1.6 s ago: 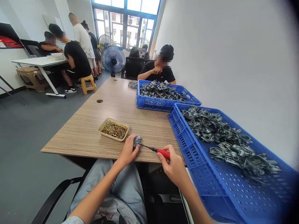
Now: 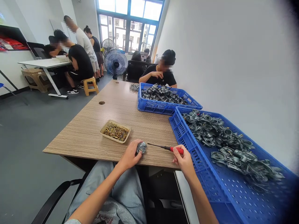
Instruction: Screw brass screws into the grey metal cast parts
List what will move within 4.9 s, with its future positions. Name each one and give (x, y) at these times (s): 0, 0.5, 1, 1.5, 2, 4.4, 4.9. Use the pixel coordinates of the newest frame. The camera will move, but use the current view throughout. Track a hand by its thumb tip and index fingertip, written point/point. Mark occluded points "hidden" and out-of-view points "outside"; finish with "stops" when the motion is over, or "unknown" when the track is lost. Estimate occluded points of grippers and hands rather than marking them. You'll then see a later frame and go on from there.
red-handled screwdriver: (169, 148) (166, 150) (156, 156) (150, 154) (154, 149) hidden hidden
grey metal cast part: (142, 148) (140, 147) (142, 145) (143, 145) (149, 139) hidden hidden
left hand: (141, 152)/(143, 141) (139, 149)/(139, 138) (138, 145)/(140, 138) (137, 146)/(140, 137) (135, 146)/(140, 139) (138, 148)/(141, 141) (138, 148)/(142, 142)
right hand: (173, 147)/(175, 151) (169, 148)/(171, 154) (157, 158)/(157, 162) (150, 156)/(149, 160) (154, 151)/(151, 154) unknown

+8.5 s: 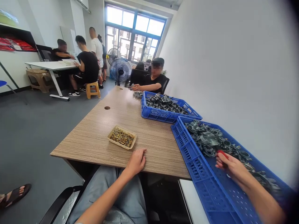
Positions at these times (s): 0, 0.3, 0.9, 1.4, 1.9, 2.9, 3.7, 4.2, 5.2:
red-handled screwdriver: hidden (193, 149) (159, 160) (163, 159) (164, 159) (165, 159) (164, 159) (164, 158) (168, 165)
grey metal cast part: hidden (183, 136) (152, 149) (158, 149) stops
left hand: (144, 157)/(147, 150) (144, 157)/(147, 150) (147, 158)/(145, 160) (149, 160)/(148, 162) (125, 136)/(126, 136) (121, 136)/(122, 137) (122, 136)/(124, 137) (121, 136)/(122, 138) (120, 135)/(121, 136)

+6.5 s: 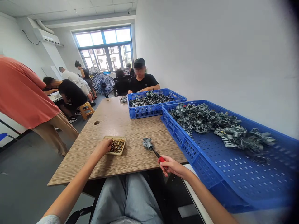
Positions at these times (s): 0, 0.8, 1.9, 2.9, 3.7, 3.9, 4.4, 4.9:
small brass screw: hidden hidden hidden (139, 153) (153, 155) stops
left hand: (108, 146)/(111, 147) (109, 144)/(111, 145) (109, 144)/(111, 144) (141, 153)/(140, 153) (154, 155)/(153, 156) (154, 155)/(153, 156) (152, 155)/(152, 155) (154, 157)/(154, 158)
right hand: (159, 164)/(161, 163) (159, 164)/(161, 164) (160, 164)/(162, 163) (159, 159)/(163, 162) (153, 157)/(155, 160) stops

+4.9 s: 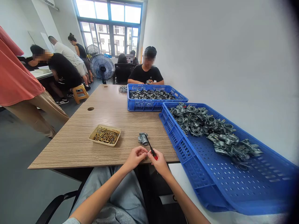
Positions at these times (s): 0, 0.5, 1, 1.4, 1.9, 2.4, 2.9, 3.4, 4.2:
red-handled screwdriver: (154, 154) (154, 154) (154, 154) (154, 154) (154, 154) (154, 154) (155, 153) (161, 140) (155, 143)
small brass screw: (147, 153) (147, 152) (148, 152) (148, 153) (148, 152) (148, 153) (148, 153) (143, 151) (138, 136)
left hand: (148, 153)/(148, 153) (148, 153)/(147, 153) (149, 154)/(149, 153) (148, 153)/(149, 154) (148, 153)/(149, 154) (147, 152)/(148, 153) (147, 152)/(148, 153) (143, 148)/(145, 150) (138, 134)/(138, 134)
right hand: (148, 153)/(148, 155) (148, 153)/(148, 155) (147, 153)/(148, 155) (148, 152)/(148, 155) (148, 152)/(148, 155) (149, 151)/(148, 155) (150, 151)/(149, 155) (156, 139)/(156, 143) (151, 141)/(151, 145)

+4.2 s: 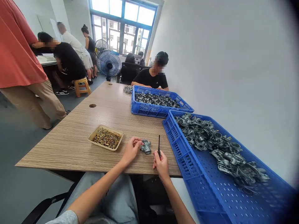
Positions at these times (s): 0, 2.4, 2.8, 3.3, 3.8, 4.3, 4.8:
red-handled screwdriver: (159, 153) (157, 155) (162, 156) (163, 163) (162, 163) (161, 161) (161, 160)
grey metal cast part: (146, 147) (138, 151) stops
small brass screw: (142, 144) hidden hidden (140, 153) stops
left hand: (142, 141)/(142, 141) (139, 155)/(137, 152) (139, 153)/(141, 150) (139, 154)/(140, 153) stops
right hand: (155, 151)/(153, 154) (154, 155)/(155, 148) (162, 158)/(159, 157) (165, 166)/(160, 163) (164, 166)/(159, 164) (165, 165)/(158, 160) (166, 163)/(158, 157)

